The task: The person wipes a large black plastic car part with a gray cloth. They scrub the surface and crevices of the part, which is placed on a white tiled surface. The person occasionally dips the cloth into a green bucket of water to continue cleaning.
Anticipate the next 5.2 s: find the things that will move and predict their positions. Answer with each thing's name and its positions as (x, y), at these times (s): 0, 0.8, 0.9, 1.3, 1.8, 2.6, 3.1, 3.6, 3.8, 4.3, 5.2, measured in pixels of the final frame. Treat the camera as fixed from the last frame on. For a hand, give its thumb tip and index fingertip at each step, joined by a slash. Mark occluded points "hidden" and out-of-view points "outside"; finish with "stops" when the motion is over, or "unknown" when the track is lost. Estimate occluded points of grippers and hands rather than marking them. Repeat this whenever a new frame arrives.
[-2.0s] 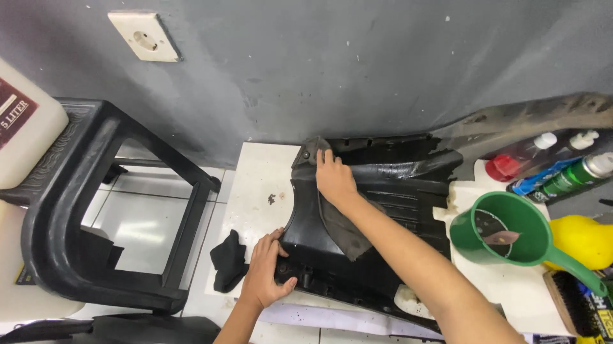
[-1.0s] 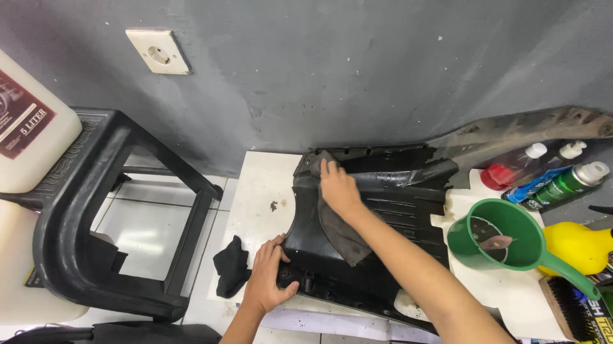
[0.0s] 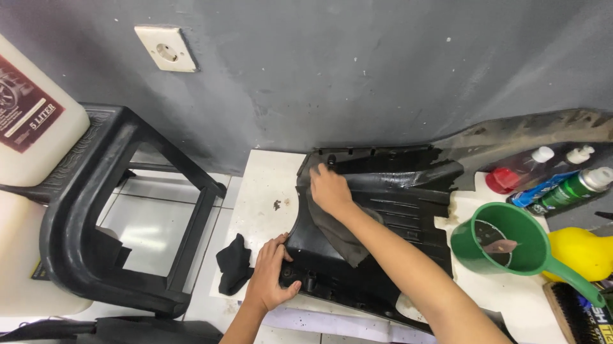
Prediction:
gray cloth: (339, 227) (341, 228) (339, 227) (336, 227) (334, 223) (333, 221) (338, 224) (332, 222) (335, 222) (342, 223) (347, 215)
right hand: (313, 180)/(314, 173) (308, 194)/(303, 183) (308, 181)/(305, 179) (316, 180)/(311, 166) (313, 171)/(311, 156) (321, 171)/(314, 151) (319, 189)/(319, 182) (321, 171)/(315, 154) (324, 176)/(319, 163) (317, 191)/(305, 182) (325, 180)/(326, 161)

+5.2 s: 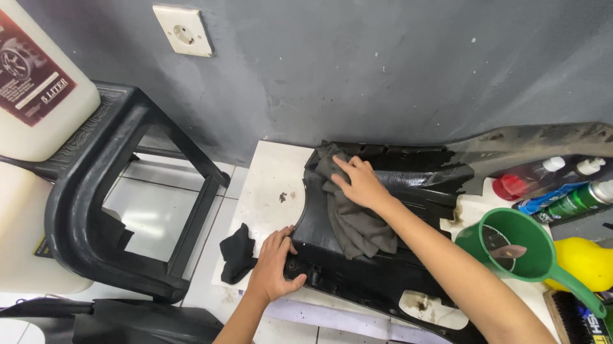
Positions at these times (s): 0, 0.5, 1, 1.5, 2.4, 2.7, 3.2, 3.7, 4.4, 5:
gray cloth: (352, 212) (346, 210) (344, 206) (325, 198) (350, 178) (348, 179) (345, 172) (343, 180) stops
right hand: (334, 176)/(334, 157) (347, 225)/(355, 212) (343, 154)/(350, 160) (335, 168)/(345, 154) (328, 136)/(330, 128) (324, 145)/(327, 143) (333, 121)/(332, 122) (321, 150)/(329, 146) (326, 150)/(324, 138) (326, 145)/(327, 143)

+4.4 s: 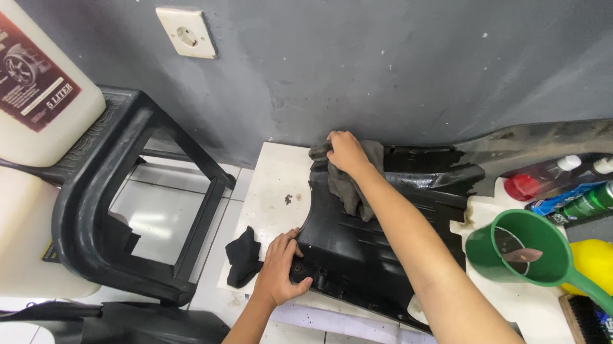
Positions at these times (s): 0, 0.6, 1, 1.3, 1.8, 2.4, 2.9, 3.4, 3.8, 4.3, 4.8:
gray cloth: (351, 182) (350, 181) (350, 178) (358, 185) (357, 193) (354, 201) (352, 202) (362, 216) (393, 214) (397, 226) (393, 229)
left hand: (315, 277)/(301, 258) (314, 278)/(301, 259) (313, 277)/(300, 258) (314, 277)/(301, 259) (314, 278)/(301, 259) (314, 279)/(301, 260) (315, 279)/(301, 260) (315, 278)/(302, 259) (314, 278)/(300, 258) (312, 278)/(299, 259) (308, 280)/(300, 273)
right hand: (331, 151)/(329, 139) (332, 146)/(332, 144) (350, 158)/(344, 140) (348, 167)/(342, 156) (340, 173)/(338, 165) (336, 183)/(337, 177) (324, 185)/(312, 171) (321, 216)/(325, 218) (365, 208)/(360, 188) (380, 199)/(388, 180) (375, 202)/(382, 183)

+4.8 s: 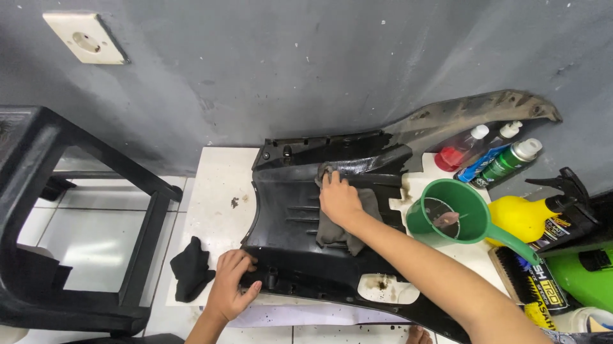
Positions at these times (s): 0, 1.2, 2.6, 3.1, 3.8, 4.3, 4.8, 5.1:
gray cloth: (343, 216) (336, 208) (334, 209) (331, 211) (331, 213) (330, 215) stops
left hand: (260, 280)/(254, 275) (278, 257)/(240, 206) (278, 257)/(257, 209) stops
right hand: (323, 193)/(328, 173) (326, 169)/(330, 154) (330, 170)/(336, 157) (326, 166)/(327, 152) (319, 176)/(317, 159) (308, 180)/(309, 165) (303, 174)/(304, 159) (301, 181)/(302, 168)

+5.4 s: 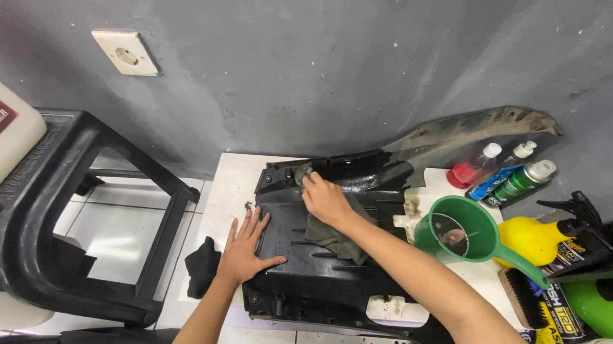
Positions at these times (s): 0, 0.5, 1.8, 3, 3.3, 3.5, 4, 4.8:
gray cloth: (335, 226) (331, 225) (323, 225) (330, 231) (335, 231) (335, 227) (324, 221) (315, 215)
right hand: (305, 190)/(306, 186) (300, 189)/(296, 177) (295, 186)/(293, 173) (314, 202)/(310, 190) (307, 202)/(301, 197) (319, 193)/(319, 185) (321, 211)/(323, 186) (300, 176)/(293, 170)

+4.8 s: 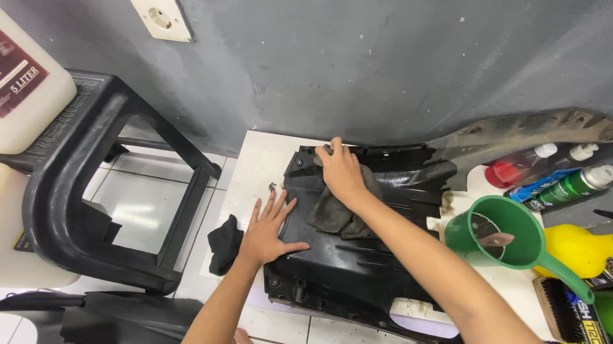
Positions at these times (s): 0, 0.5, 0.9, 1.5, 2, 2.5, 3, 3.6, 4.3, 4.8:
gray cloth: (341, 203) (337, 204) (347, 206) (376, 224) (374, 225) (375, 221) (375, 222) (378, 217) (387, 210) (388, 209)
large black plastic vehicle panel: (366, 231) (366, 232) (366, 232) (364, 233) (352, 233) (349, 232) (349, 235) (339, 235) stops
left hand: (313, 248)/(297, 201) (312, 248)/(297, 201) (313, 248)/(298, 201) (309, 247)/(297, 198) (297, 250)/(286, 200) (293, 249)/(282, 202) (343, 230)/(318, 182) (322, 238)/(306, 194) stops
right hand: (328, 160)/(322, 154) (317, 160)/(316, 157) (328, 197)/(325, 184) (375, 204)/(372, 181) (363, 206)/(378, 178) (383, 200)/(392, 173) (382, 200)/(384, 177) (389, 198)/(387, 171) (404, 185)/(391, 151) (404, 184)/(393, 151)

